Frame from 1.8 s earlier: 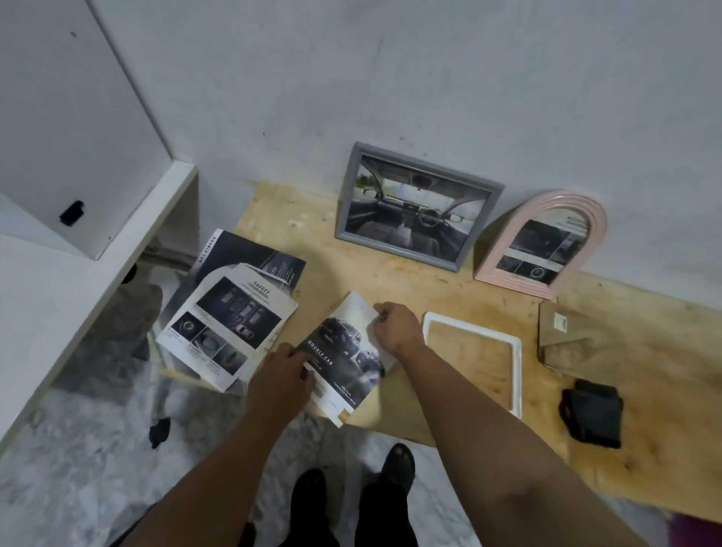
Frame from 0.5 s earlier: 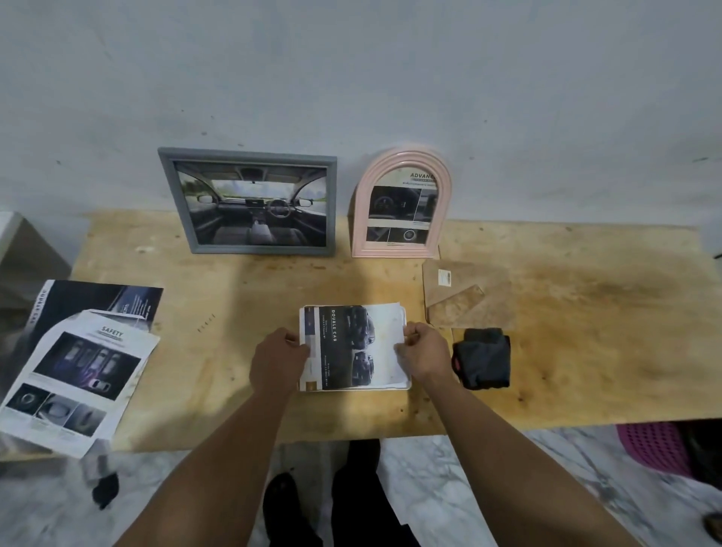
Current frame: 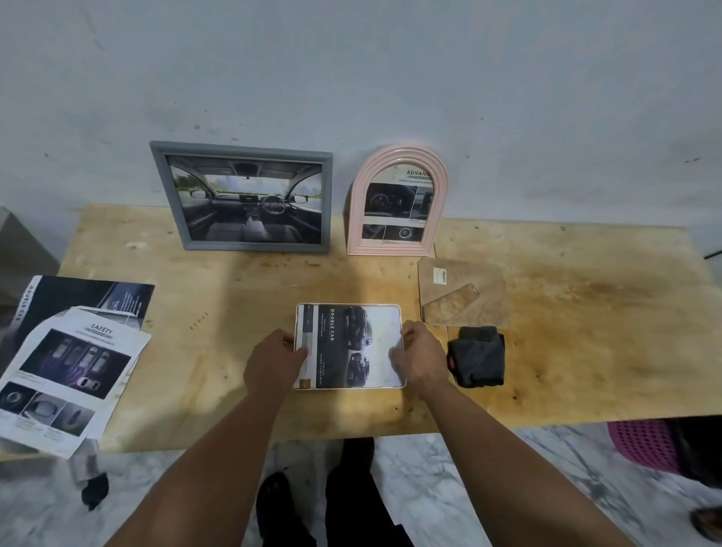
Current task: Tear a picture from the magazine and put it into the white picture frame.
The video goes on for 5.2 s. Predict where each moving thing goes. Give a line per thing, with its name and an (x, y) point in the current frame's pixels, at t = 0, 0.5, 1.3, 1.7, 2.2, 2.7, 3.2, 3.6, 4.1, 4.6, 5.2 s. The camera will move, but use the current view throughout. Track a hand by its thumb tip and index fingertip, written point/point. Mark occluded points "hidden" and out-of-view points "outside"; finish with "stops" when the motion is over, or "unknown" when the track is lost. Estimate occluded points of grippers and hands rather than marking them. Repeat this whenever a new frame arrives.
brown frame back cover: (464, 293) (464, 293) (472, 289) (409, 320) (349, 343) (347, 346) (347, 350) stops
left hand: (303, 346)/(296, 345) (291, 341)/(294, 341) (291, 346)/(294, 341) (293, 350)/(293, 348) (298, 362)/(295, 356) (308, 367)/(300, 328) (308, 370)/(295, 325) (310, 369)/(296, 322) (320, 409)/(311, 328) (319, 405)/(319, 337) (329, 403)/(329, 328)
right hand: (395, 351)/(400, 338) (487, 289)/(502, 294) (487, 294)/(511, 295) (427, 329)/(445, 320) (366, 349)/(403, 330) (368, 354)/(404, 330) (365, 354)/(396, 331) (371, 363)/(385, 330) (349, 359)/(365, 317) (357, 369)/(359, 326) (346, 383)/(357, 325)

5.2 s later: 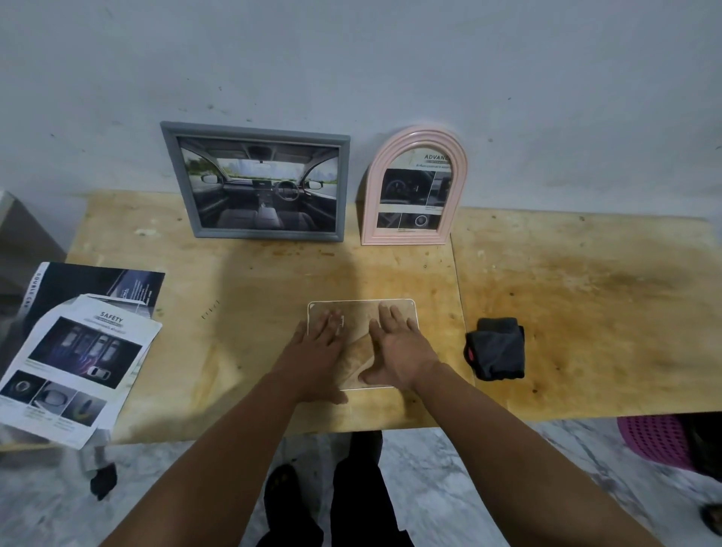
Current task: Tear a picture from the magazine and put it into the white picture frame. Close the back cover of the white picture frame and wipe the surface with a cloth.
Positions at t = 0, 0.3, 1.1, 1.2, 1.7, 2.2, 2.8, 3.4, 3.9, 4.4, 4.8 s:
magazine picture of trucks: hidden hidden hidden hidden hidden hidden hidden hidden (328, 329) (329, 311) (338, 328)
white picture frame: (362, 344) (362, 344) (362, 344) (362, 344) (362, 344) (362, 344) (361, 343) (360, 342) (330, 328) (330, 311) (338, 328)
left hand: (346, 395)/(345, 318) (349, 390)/(346, 317) (347, 385)/(339, 332) (346, 384)/(339, 331) (326, 404)/(324, 353) (320, 413)/(321, 357) (321, 392)/(326, 358) (317, 390)/(333, 346) (283, 298)/(293, 315) (269, 316)/(277, 320) (294, 350)/(304, 347)
right hand: (363, 375)/(373, 315) (362, 376)/(373, 316) (406, 385)/(401, 348) (407, 387)/(401, 349) (422, 399)/(400, 370) (420, 402)/(399, 369) (404, 396)/(396, 381) (424, 364)/(410, 356) (406, 299)/(397, 299) (382, 314)/(362, 314) (457, 321)/(458, 322)

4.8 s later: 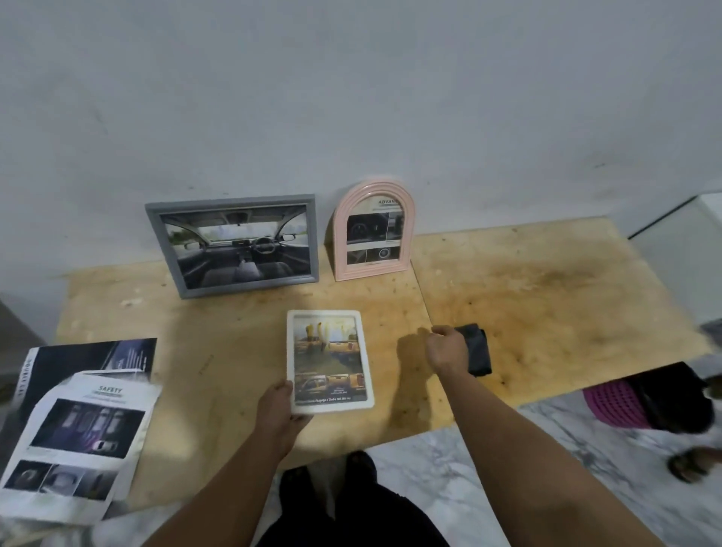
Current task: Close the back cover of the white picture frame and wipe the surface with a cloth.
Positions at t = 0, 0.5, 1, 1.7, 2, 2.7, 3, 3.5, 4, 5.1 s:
dark grey and red cloth: (474, 350) (462, 353) (470, 353) (464, 345) (436, 319) (405, 329) (383, 339) (374, 364) (362, 355) (309, 341)
left hand: (293, 387)/(301, 383) (306, 390)/(303, 393) (315, 385)/(303, 388) (318, 378)/(291, 369) (391, 331)/(371, 315) (389, 324)/(387, 331) (363, 331)/(363, 334) (338, 371)/(331, 372) (289, 379)/(277, 357) (299, 386)/(286, 356)
right hand: (429, 335)/(429, 335) (454, 331)/(489, 343) (479, 332)/(491, 350) (463, 332)/(464, 332) (449, 309)/(435, 311) (409, 305)/(395, 303) (397, 340)/(383, 333) (384, 361)/(367, 363) (370, 359)/(357, 355) (315, 361)/(312, 346)

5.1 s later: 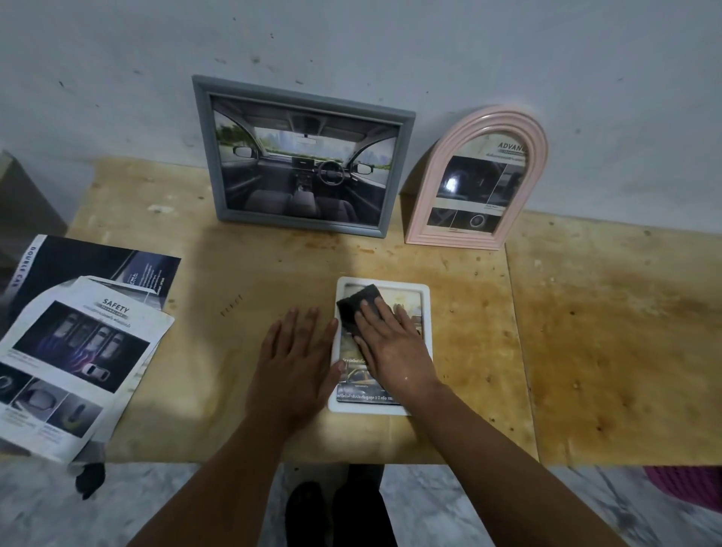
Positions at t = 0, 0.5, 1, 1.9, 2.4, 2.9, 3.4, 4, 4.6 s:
dark grey and red cloth: (360, 308) (364, 345) (424, 315) (372, 350) (396, 335) (365, 305) (357, 359) (407, 301) (407, 334)
right hand: (362, 336)/(361, 315) (375, 347)/(363, 336) (428, 334)/(424, 295) (381, 375)/(363, 338) (411, 317)/(397, 314) (361, 329)/(356, 320) (363, 387)/(350, 371) (407, 324)/(400, 297) (402, 360)/(398, 335)

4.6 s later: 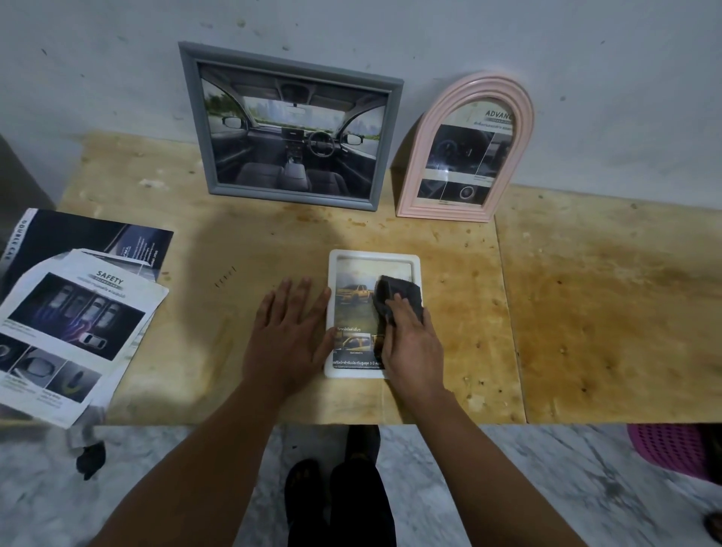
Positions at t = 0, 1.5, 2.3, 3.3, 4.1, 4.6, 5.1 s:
dark grey and red cloth: (398, 301) (369, 350) (358, 267) (423, 267) (352, 293) (347, 344) (402, 318)
right hand: (394, 326)/(390, 303) (370, 372)/(360, 361) (352, 294)/(344, 282) (437, 272)/(425, 261) (354, 312)/(344, 297) (359, 341)/(344, 342) (422, 318)/(405, 309)

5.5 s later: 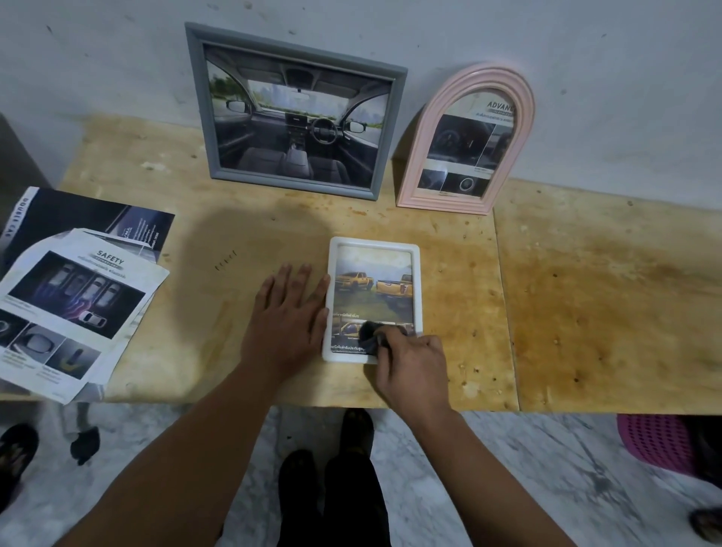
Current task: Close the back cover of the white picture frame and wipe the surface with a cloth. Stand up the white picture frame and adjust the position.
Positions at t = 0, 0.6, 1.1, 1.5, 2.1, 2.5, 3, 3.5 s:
magazine picture of trucks: (373, 300) (373, 300) (373, 300) (373, 300) (377, 330) (423, 327) (581, 200) (569, 167)
white picture frame: (373, 300) (373, 300) (373, 300) (373, 300) (377, 330) (423, 327) (581, 200) (569, 167)
dark grey and red cloth: (378, 336) (468, 300) (525, 329) (532, 322) (537, 337) stops
left hand: (320, 309)/(319, 278) (320, 311)/(321, 276) (324, 310)/(320, 280) (330, 324)/(323, 312) (335, 335)/(344, 338) (381, 321)/(380, 310) (560, 182)/(559, 177) (574, 173)/(547, 145)
right hand: (388, 346)/(380, 342) (494, 291)/(482, 283) (554, 342)/(559, 315) (530, 355)/(528, 362) (432, 351)/(424, 341) (484, 371)/(472, 352) (636, 228)/(625, 217) (618, 186)/(600, 185)

